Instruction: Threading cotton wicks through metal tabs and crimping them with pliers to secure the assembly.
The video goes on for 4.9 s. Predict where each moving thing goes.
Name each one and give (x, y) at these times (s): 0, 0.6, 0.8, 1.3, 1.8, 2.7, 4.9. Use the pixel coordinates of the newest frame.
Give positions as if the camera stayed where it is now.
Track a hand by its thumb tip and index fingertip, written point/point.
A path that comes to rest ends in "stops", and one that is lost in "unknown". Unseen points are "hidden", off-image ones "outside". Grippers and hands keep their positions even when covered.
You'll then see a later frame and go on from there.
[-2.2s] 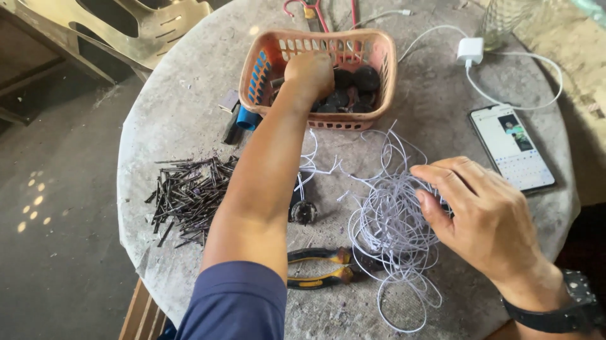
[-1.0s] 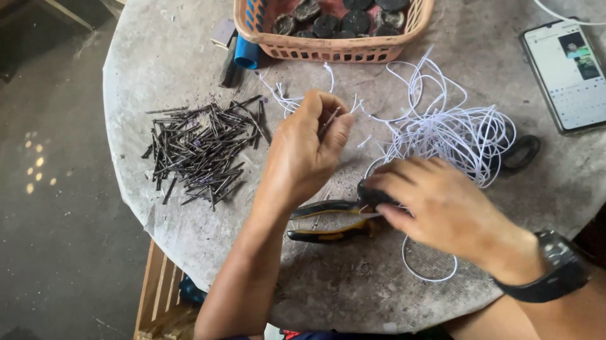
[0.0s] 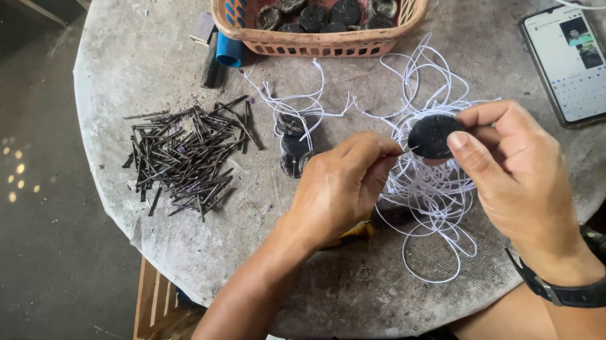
black rubber disc: (436, 137) (415, 138) (411, 142) (397, 152) (306, 106) (250, 96) (376, 148)
needle tool with dark handle: (407, 151) (397, 149) (393, 152) hidden hidden hidden (386, 147)
white wick string: hidden hidden hidden hidden hidden (395, 66) (458, 130)
left hand: (392, 161)/(396, 152) (388, 159)/(388, 156) (389, 162)/(388, 157) (387, 164)/(387, 158) (298, 127)/(296, 99) (252, 115)/(257, 123) (366, 159)/(375, 170)
right hand: (451, 135)/(455, 126) (432, 157)/(446, 134) (427, 161)/(436, 150) (414, 171)/(418, 163) (474, 142)/(467, 113) (406, 73)/(407, 71) (413, 190)/(430, 151)

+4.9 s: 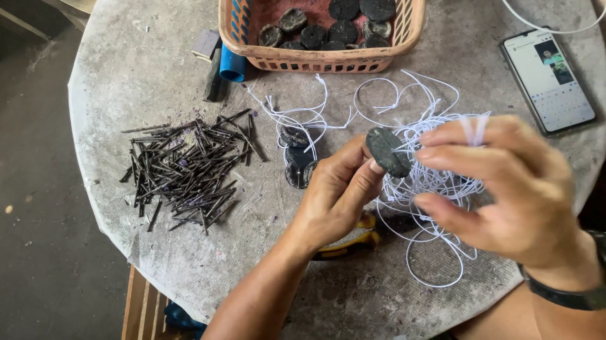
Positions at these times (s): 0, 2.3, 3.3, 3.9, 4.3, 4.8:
black rubber disc: (388, 152) (481, 153) (436, 177) (401, 177) (402, 183) (402, 184)
needle tool with dark handle: (398, 151) hidden (355, 180) (356, 189) (356, 194) (357, 200)
white wick string: (464, 134) (493, 170) (440, 188) (401, 189) (405, 194) (407, 195)
thin dark metal pin: hidden hidden (402, 182) (379, 183) (391, 183) (398, 193)
left hand: (380, 162)/(387, 174) (188, 148)/(181, 152) (388, 193)/(399, 180) (374, 184)/(377, 177) (381, 181)/(374, 175) (389, 190)/(373, 194)
right hand: (423, 192)/(438, 154) (493, 162)/(479, 156) (454, 178)/(444, 165) (415, 183)/(403, 165) (421, 192)/(405, 169) (419, 200)/(406, 173)

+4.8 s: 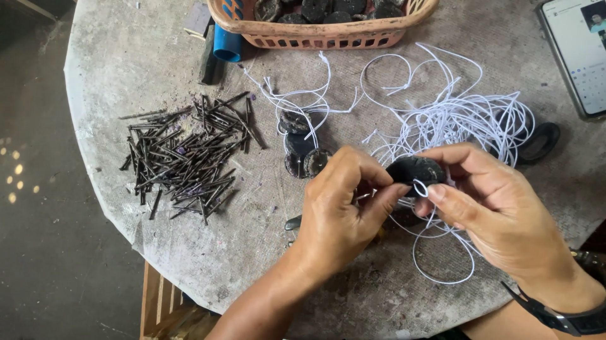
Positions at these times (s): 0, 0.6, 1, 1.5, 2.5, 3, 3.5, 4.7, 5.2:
black rubber disc: (415, 176) (420, 180) (420, 183) (406, 207) (298, 152) (295, 174) stops
mottled black rubber disc: outside outside outside outside outside outside outside (400, 169) (417, 165)
needle tool with dark handle: (362, 196) (362, 199) (351, 197) (335, 193) hidden hidden (226, 30) (336, 164) (362, 171)
white wick string: (420, 189) (428, 197) (428, 201) (398, 213) (297, 118) (301, 132) stops
thin dark metal pin: (409, 189) (418, 195) (420, 197) (415, 213) hidden hidden hidden hidden hidden
left hand: (399, 186)/(380, 189) (404, 195)/(386, 182) (406, 197)/(395, 191) (385, 212)/(377, 212) (298, 160)/(279, 159) (201, 133)/(196, 153) (251, 29)/(243, 31) (382, 181)/(388, 173) (389, 189)/(398, 169)
right hand: (434, 195)/(421, 163) (435, 201)/(423, 178) (438, 201)/(422, 180) (505, 146)/(482, 131) (572, 135)/(535, 115) (521, 130)/(543, 126) (546, 131)/(510, 119) (430, 200)/(433, 150) (422, 186)/(427, 134)

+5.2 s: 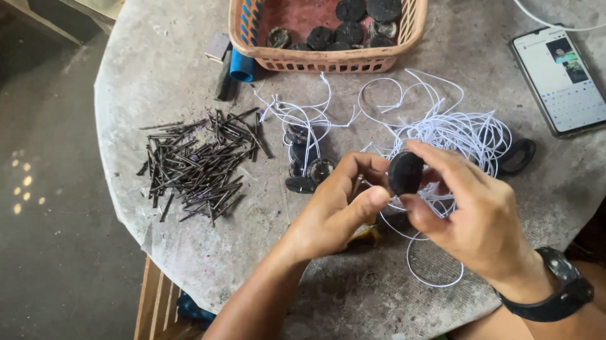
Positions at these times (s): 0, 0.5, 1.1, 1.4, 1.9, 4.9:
mottled black rubber disc: (405, 174) (375, 179) (351, 187) (302, 155) (282, 158) hidden
needle tool with dark handle: (356, 178) (380, 185) (320, 183) (287, 181) hidden (92, 179)
white wick string: (380, 97) (380, 97) (380, 97) (380, 97) (374, 78) hidden
left hand: (379, 190)/(388, 177) (374, 191)/(369, 184) (363, 195)/(359, 195) (300, 166)/(302, 162) (293, 166)/(295, 169) (175, 138)/(171, 142)
right hand: (409, 191)/(412, 146) (421, 184)/(389, 163) (389, 213)/(383, 166) (436, 114)/(428, 105) (403, 71)/(403, 67) (459, 172)/(452, 167)

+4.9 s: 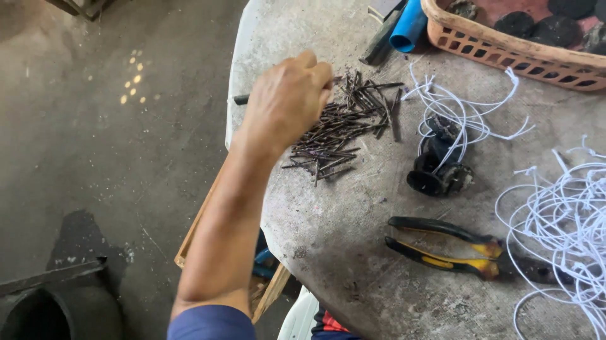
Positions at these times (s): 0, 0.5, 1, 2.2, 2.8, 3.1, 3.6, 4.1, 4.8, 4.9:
mottled black rubber disc: hidden hidden (601, 237) (597, 230) outside (598, 229) (593, 233) (605, 234) (453, 124) (433, 94)
needle tool with dark handle: (243, 99) (253, 96) (386, 105) (536, 229) (552, 249) (550, 244) (544, 231) (547, 233) (491, 194) (465, 188)
white wick string: hidden hidden outside (604, 254) outside outside (602, 248) (605, 253) (493, 139) (468, 97)
thin dark metal pin: hidden hidden hidden (605, 244) outside (604, 246) (599, 242) outside hidden hidden
left hand: (332, 87)/(323, 89) (317, 90)/(310, 94) (411, 118)/(420, 111) (587, 237)/(569, 234) (580, 242)/(578, 235) (574, 238)/(559, 233) (583, 240)/(544, 236) (585, 245)/(565, 238) (457, 158)/(468, 137) (434, 124)/(431, 106)

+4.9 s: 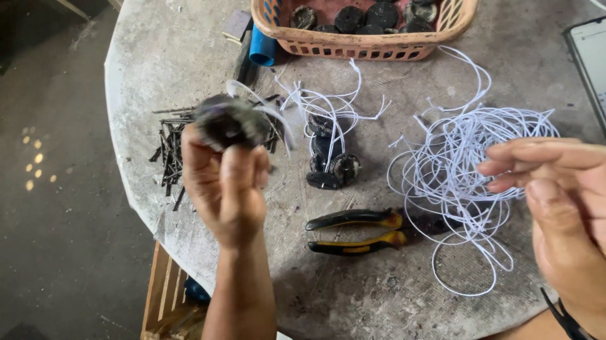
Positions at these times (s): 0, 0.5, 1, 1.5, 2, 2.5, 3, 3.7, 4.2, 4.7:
mottled black rubber disc: (230, 124) (356, 151) (325, 144) hidden hidden hidden hidden hidden hidden hidden
large black rubber disc: outside outside outside outside (395, 160) (396, 152) (364, 168) (339, 140) (402, 183) (379, 168)
needle tool with dark handle: (300, 195) (268, 186) (254, 188) (238, 191) (252, 197) (268, 197) hidden hidden hidden hidden
white wick string: (272, 113) (316, 113) hidden hidden hidden hidden hidden hidden hidden hidden
white wick string: (471, 82) (471, 82) (471, 82) (471, 82) (471, 82) (471, 82) (471, 82) (466, 66) (563, 184) (562, 104)
left hand: (247, 149)/(237, 135) (358, 158)/(341, 155) (326, 153)/(312, 144) (306, 158)/(304, 149) (326, 172)/(326, 177) (348, 178)/(341, 175) (348, 173)/(348, 176) (328, 151)/(323, 148) (382, 187)/(386, 187) (371, 180)/(374, 189)
right hand: (540, 183)/(523, 154) (519, 198)/(509, 173) outside outside (410, 187)/(390, 129) (409, 179)/(393, 125) (500, 144)/(488, 90) (464, 72)/(473, 83) outside (544, 123)/(516, 124)

